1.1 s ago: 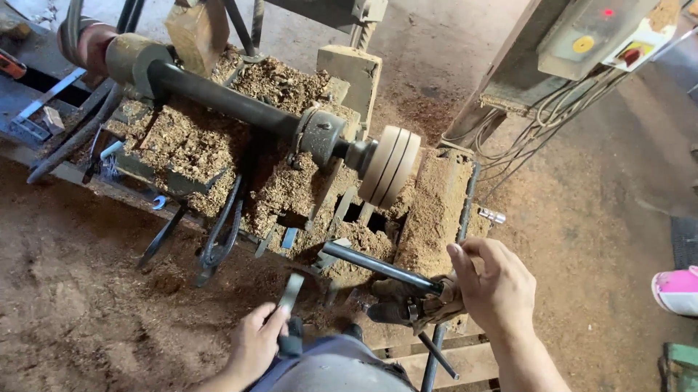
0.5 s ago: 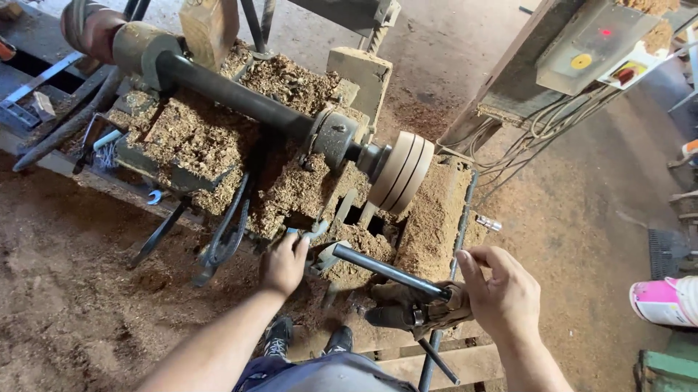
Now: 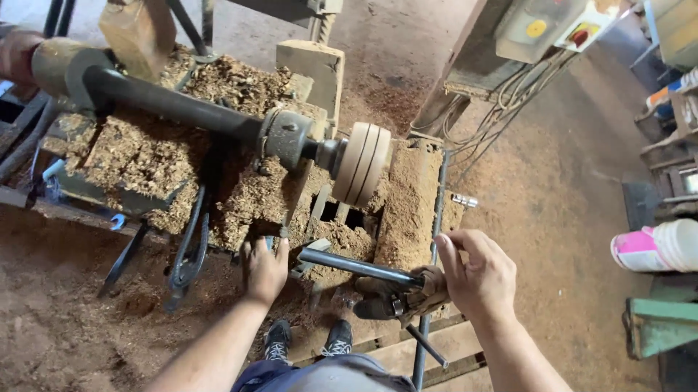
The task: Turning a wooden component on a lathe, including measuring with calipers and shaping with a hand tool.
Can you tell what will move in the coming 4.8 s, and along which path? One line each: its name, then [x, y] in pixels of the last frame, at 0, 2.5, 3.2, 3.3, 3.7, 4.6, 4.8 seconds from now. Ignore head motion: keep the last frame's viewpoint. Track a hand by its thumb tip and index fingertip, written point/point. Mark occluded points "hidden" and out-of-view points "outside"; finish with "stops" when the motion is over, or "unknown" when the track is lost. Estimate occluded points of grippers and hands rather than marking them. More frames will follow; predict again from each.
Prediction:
small wax block: hidden [58, 206] [91, 278] [138, 290] [353, 298] [384, 249] [378, 241]
left hand: [285, 239]/[267, 241] [66, 199]/[61, 202] [80, 282]/[110, 245] [130, 302]/[160, 257] [354, 333]/[358, 275] [391, 276]/[376, 232] [390, 269]/[372, 234]
right hand: [439, 239]/[443, 244] [516, 226]/[523, 237] [445, 229]/[447, 238] [441, 230]/[443, 239] [455, 256]/[452, 255] [406, 251]/[387, 230] [397, 250]/[383, 228]

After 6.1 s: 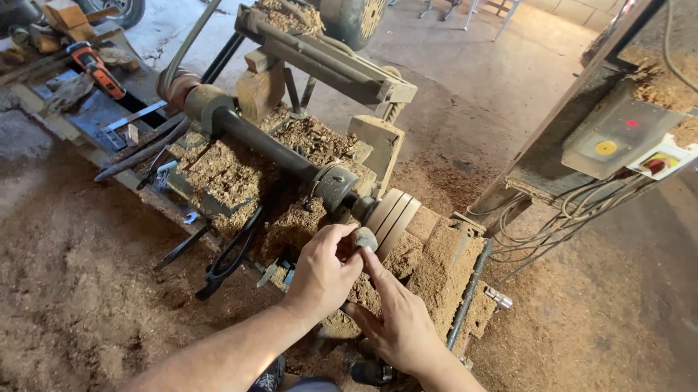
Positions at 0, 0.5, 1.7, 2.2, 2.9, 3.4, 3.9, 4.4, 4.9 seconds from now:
small wax block: [363, 241] [353, 235] [348, 242] [374, 250] [384, 264] [378, 258] [372, 256] [360, 245] [355, 241]
left hand: [360, 255]/[352, 228] [353, 245]/[345, 224] [352, 250]/[343, 229] [374, 257]/[370, 236] [379, 274]/[382, 243] [378, 265]/[373, 240] [373, 262]/[366, 238] [362, 253]/[352, 232] [356, 244]/[353, 234]
right hand: [345, 310]/[367, 247] [338, 308]/[362, 243] [343, 304]/[356, 255] [379, 287]/[378, 261] [389, 284]/[384, 274] [385, 288]/[383, 267] [378, 293]/[378, 262] [359, 304]/[371, 251] [349, 307]/[360, 249]

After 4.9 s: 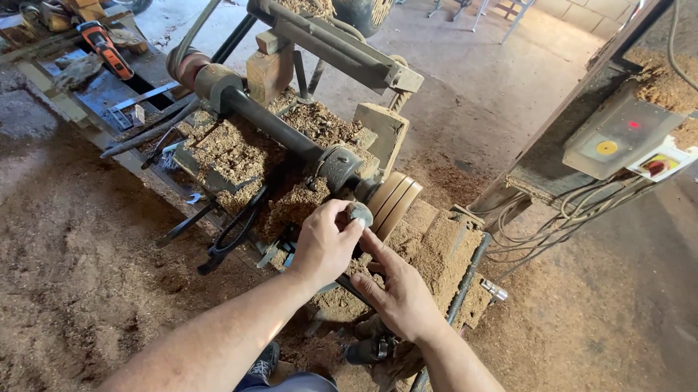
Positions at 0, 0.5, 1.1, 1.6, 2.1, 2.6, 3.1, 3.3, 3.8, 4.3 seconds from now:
small wax block: [359, 216] [373, 230] [384, 241] [375, 224] [365, 214] [359, 212] [369, 221] [388, 239] [401, 240] [404, 238]
left hand: [360, 220]/[357, 211] [374, 236]/[367, 221] [373, 250]/[381, 224] [374, 230]/[366, 212] [362, 216]/[356, 197] [359, 213]/[352, 197] [366, 228]/[361, 206] [383, 251]/[377, 228] [392, 256]/[388, 256] [394, 253]/[386, 253]
right hand: [351, 277]/[363, 224] [376, 263]/[376, 244] [389, 255]/[385, 260] [381, 265]/[380, 241] [362, 276]/[371, 227] [356, 279]/[364, 228] [385, 259]/[379, 245] [395, 253]/[383, 252] [414, 236]/[408, 229] [411, 237]/[413, 232]

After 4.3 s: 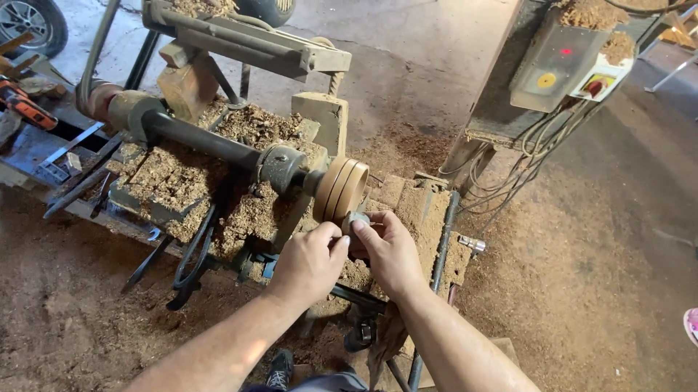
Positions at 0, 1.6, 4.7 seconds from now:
left hand: [348, 241]/[343, 243] [349, 246]/[341, 246] [184, 309]/[192, 292]
right hand: [361, 221]/[365, 215] [351, 227]/[364, 214] [405, 349]/[398, 348]

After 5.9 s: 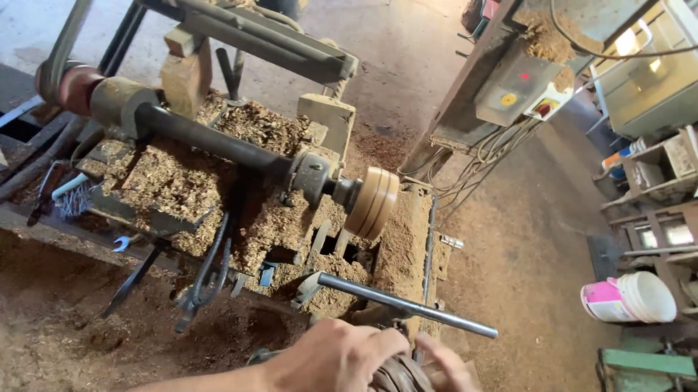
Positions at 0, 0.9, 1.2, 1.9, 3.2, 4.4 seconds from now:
brown cloth rag: [399, 375] [382, 252] [376, 259] [366, 254] [352, 276] [350, 282]
left hand: outside/[403, 368] [363, 274]/[368, 287] [352, 261]/[354, 246] [352, 239]/[374, 248] [359, 222]/[357, 236] [356, 221]/[353, 235]
right hand: [431, 374]/[431, 334] [388, 257]/[404, 236] [400, 240]/[379, 230] [385, 250]/[386, 233] [362, 263]/[363, 244] [359, 270]/[357, 244]

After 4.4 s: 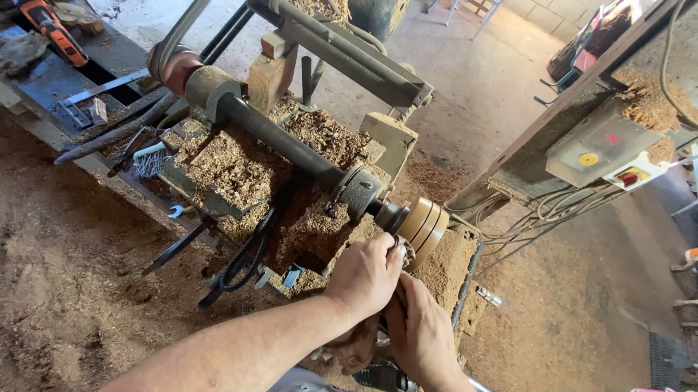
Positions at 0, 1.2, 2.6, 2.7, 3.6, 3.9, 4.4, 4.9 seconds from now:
brown cloth rag: [376, 310] [395, 311] [403, 330] [401, 331] [390, 335] [381, 339] stops
left hand: [399, 250]/[392, 263] [414, 262]/[400, 271] [429, 270]/[418, 278] [429, 270]/[418, 278] [420, 263]/[407, 272] [421, 266]/[408, 273] [418, 265]/[409, 271] [412, 260]/[402, 265]
right hand: [390, 301]/[394, 273] [408, 312]/[406, 299] [430, 319]/[415, 304] [430, 319]/[415, 305] [418, 324]/[413, 290] [421, 319]/[412, 291] [417, 320]/[408, 294] [412, 326]/[400, 291]

